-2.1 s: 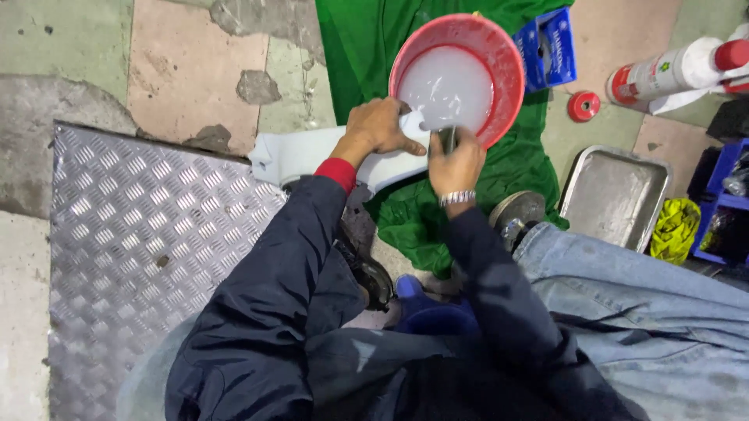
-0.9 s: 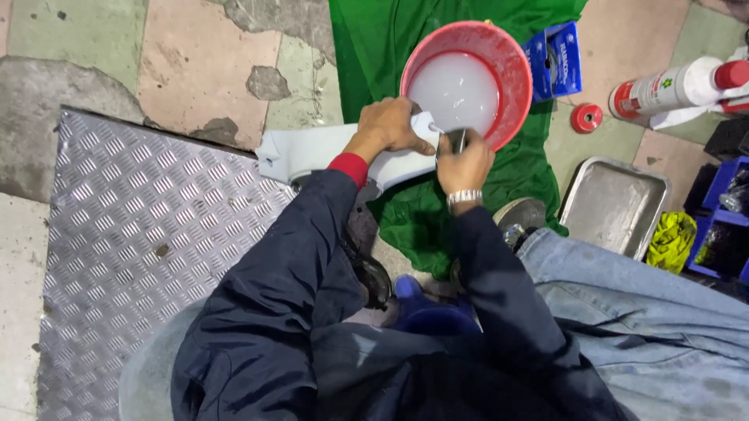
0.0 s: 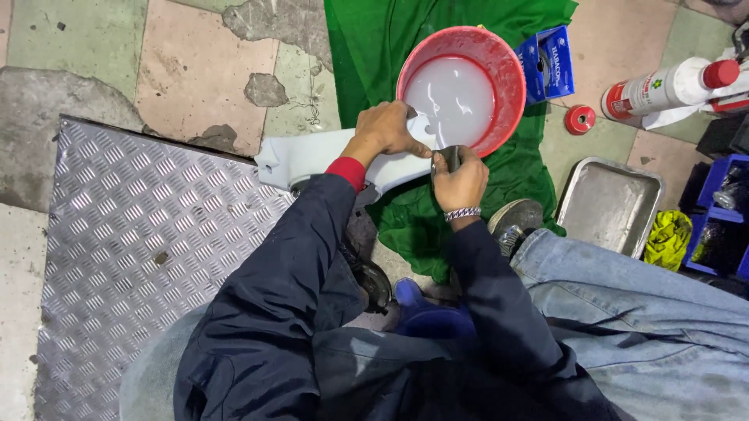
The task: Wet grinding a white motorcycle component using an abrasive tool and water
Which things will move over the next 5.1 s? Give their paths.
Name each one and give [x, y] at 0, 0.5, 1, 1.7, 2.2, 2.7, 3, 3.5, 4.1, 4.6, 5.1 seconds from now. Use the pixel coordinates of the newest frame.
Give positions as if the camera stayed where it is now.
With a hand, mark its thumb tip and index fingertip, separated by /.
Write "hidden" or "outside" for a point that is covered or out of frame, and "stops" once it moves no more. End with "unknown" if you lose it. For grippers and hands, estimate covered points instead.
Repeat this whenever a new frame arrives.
dark sandpaper piece: [449, 158] [451, 152] [449, 156] [453, 144] [450, 155] [456, 155] [458, 103] [459, 137] [452, 143] [453, 148] [450, 152]
right hand: [437, 158]/[449, 160] [442, 146]/[451, 150] [438, 152]/[447, 157] [445, 141]/[453, 143] [439, 151]/[449, 153] [440, 151]/[451, 153] [455, 111]/[466, 105] [450, 135]/[466, 129] [438, 142]/[450, 142] [437, 149]/[453, 140] [436, 155]/[450, 151]

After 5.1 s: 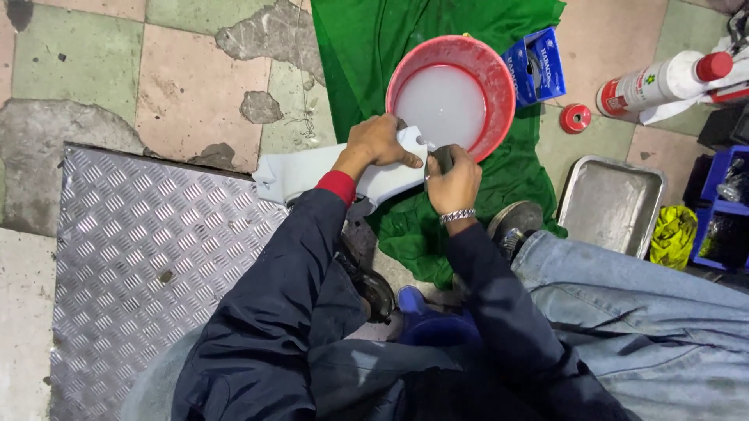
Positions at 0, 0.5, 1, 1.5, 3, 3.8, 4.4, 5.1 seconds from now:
dark sandpaper piece: [442, 158] [442, 157] [441, 152] [444, 108] [441, 150] [440, 148] [437, 153] [434, 100]
right hand: [429, 161]/[442, 157] [427, 158]/[440, 155] [429, 154]/[441, 149] [443, 117]/[449, 106] [429, 153]/[444, 144] [426, 153]/[441, 144] [426, 158]/[438, 151] [432, 112]/[436, 102]

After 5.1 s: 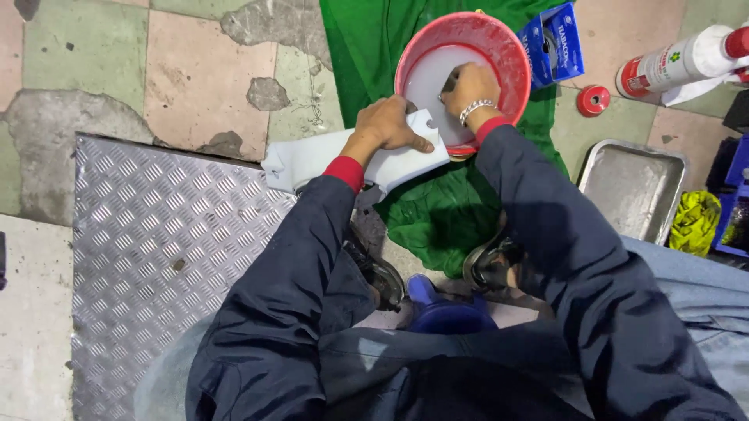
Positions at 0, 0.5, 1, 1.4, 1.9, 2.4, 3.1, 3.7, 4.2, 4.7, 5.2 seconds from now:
white plastic motorcycle cowl: [348, 154] [347, 155] [347, 154] [369, 159] [401, 138] [431, 94] [400, 93] [435, 85] [426, 90] [442, 65] [441, 73]
dark sandpaper piece: [449, 84] [454, 138] [455, 127] [470, 124] [511, 101] [551, 113] [537, 108] [552, 98] [491, 78] hidden hidden
left hand: [427, 153]/[408, 119] [428, 148]/[415, 118] [428, 146]/[416, 117] [430, 137]/[417, 110] [413, 68]/[404, 71] [314, 30]/[350, 35] [300, 88]/[286, 59] [388, 64]/[367, 60] [394, 92]/[364, 67] [420, 72]/[394, 47] [432, 80]/[412, 94]
right hand: [448, 97]/[452, 86] [442, 137]/[454, 129] [441, 130]/[454, 125] [457, 124]/[472, 118] [530, 86]/[522, 86] [575, 87]/[575, 89] [557, 93]/[562, 90] [561, 123]/[551, 105] [495, 100]/[494, 88] [443, 91]/[439, 79] [428, 73]/[429, 71]

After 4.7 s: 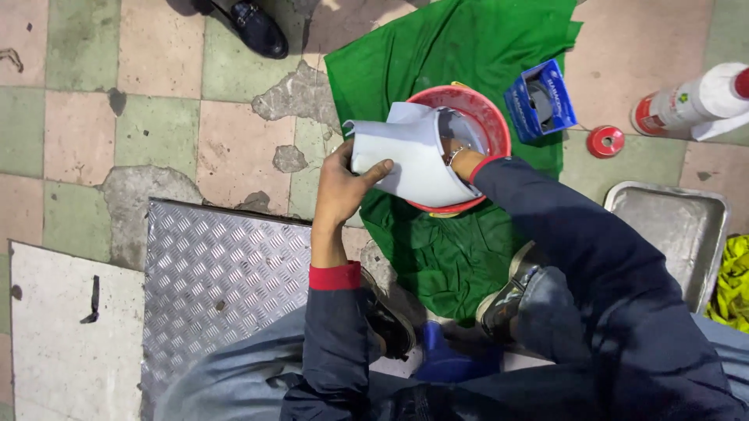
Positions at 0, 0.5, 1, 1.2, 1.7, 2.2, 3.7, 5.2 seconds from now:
white plastic motorcycle cowl: [412, 156] [411, 162] [406, 185] [408, 188] [396, 191] [406, 199] [432, 157] [426, 165]
dark sandpaper piece: hidden hidden hidden hidden [419, 165] [374, 208] [416, 172] [412, 169]
left hand: [393, 164]/[372, 144] [403, 168]/[390, 180] [392, 201]/[384, 205] [399, 199]/[386, 203] [395, 204]/[389, 207] [388, 226]/[385, 216] [434, 222]/[425, 205] [428, 222]/[419, 221]
right hand: [441, 162]/[436, 152] [425, 149]/[427, 147] [430, 165]/[430, 162] [435, 161]/[450, 158] [422, 175]/[426, 161] [375, 220]/[361, 204] [428, 190]/[419, 169] [420, 190]/[407, 166]

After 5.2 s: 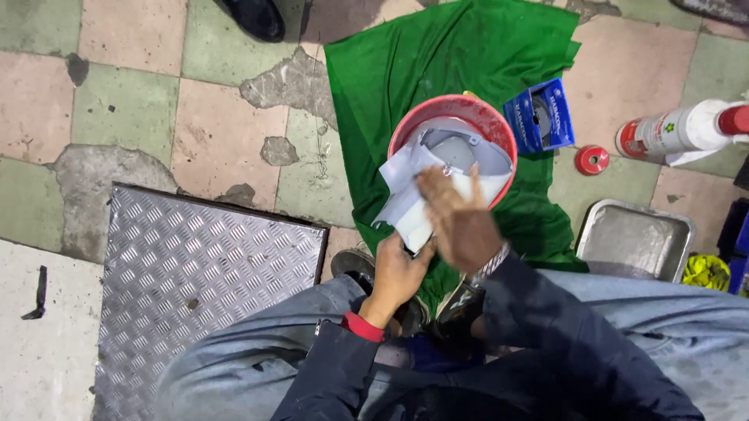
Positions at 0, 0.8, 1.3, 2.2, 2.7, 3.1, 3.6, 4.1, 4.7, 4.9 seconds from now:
dark sandpaper piece: [423, 184] [398, 223] [429, 196] hidden hidden [400, 238] [427, 204] [419, 219] [410, 238] [406, 244]
right hand: [429, 209]/[417, 178] [406, 249]/[393, 213] [442, 216]/[425, 185] [418, 227]/[416, 218] [421, 239]/[413, 218] [408, 258]/[392, 231] [434, 229]/[424, 200] [419, 234]/[416, 225] [428, 247]/[414, 222] [415, 256]/[399, 227]

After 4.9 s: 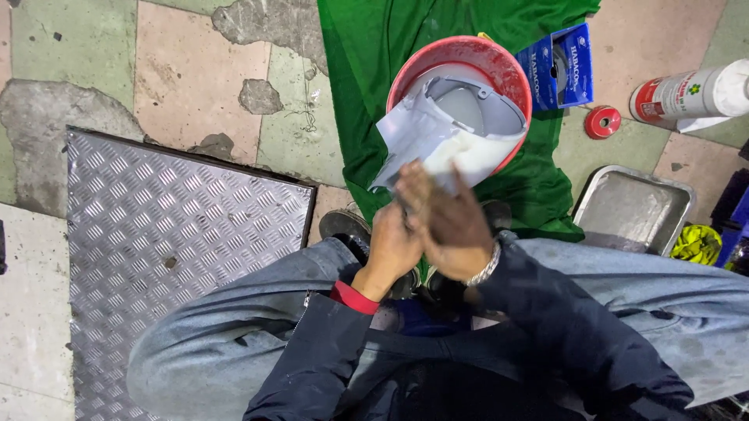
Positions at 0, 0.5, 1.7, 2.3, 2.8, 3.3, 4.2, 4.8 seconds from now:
dark sandpaper piece: [404, 206] [423, 157] [414, 165] [407, 175] [401, 176] [434, 140] [428, 145] [388, 170]
right hand: [412, 219]/[396, 187] [435, 177]/[426, 143] [403, 189]/[402, 160] [401, 223]/[385, 192] [411, 200]/[399, 165] [443, 163]/[434, 125] [440, 167]/[427, 128] [401, 205]/[382, 174]

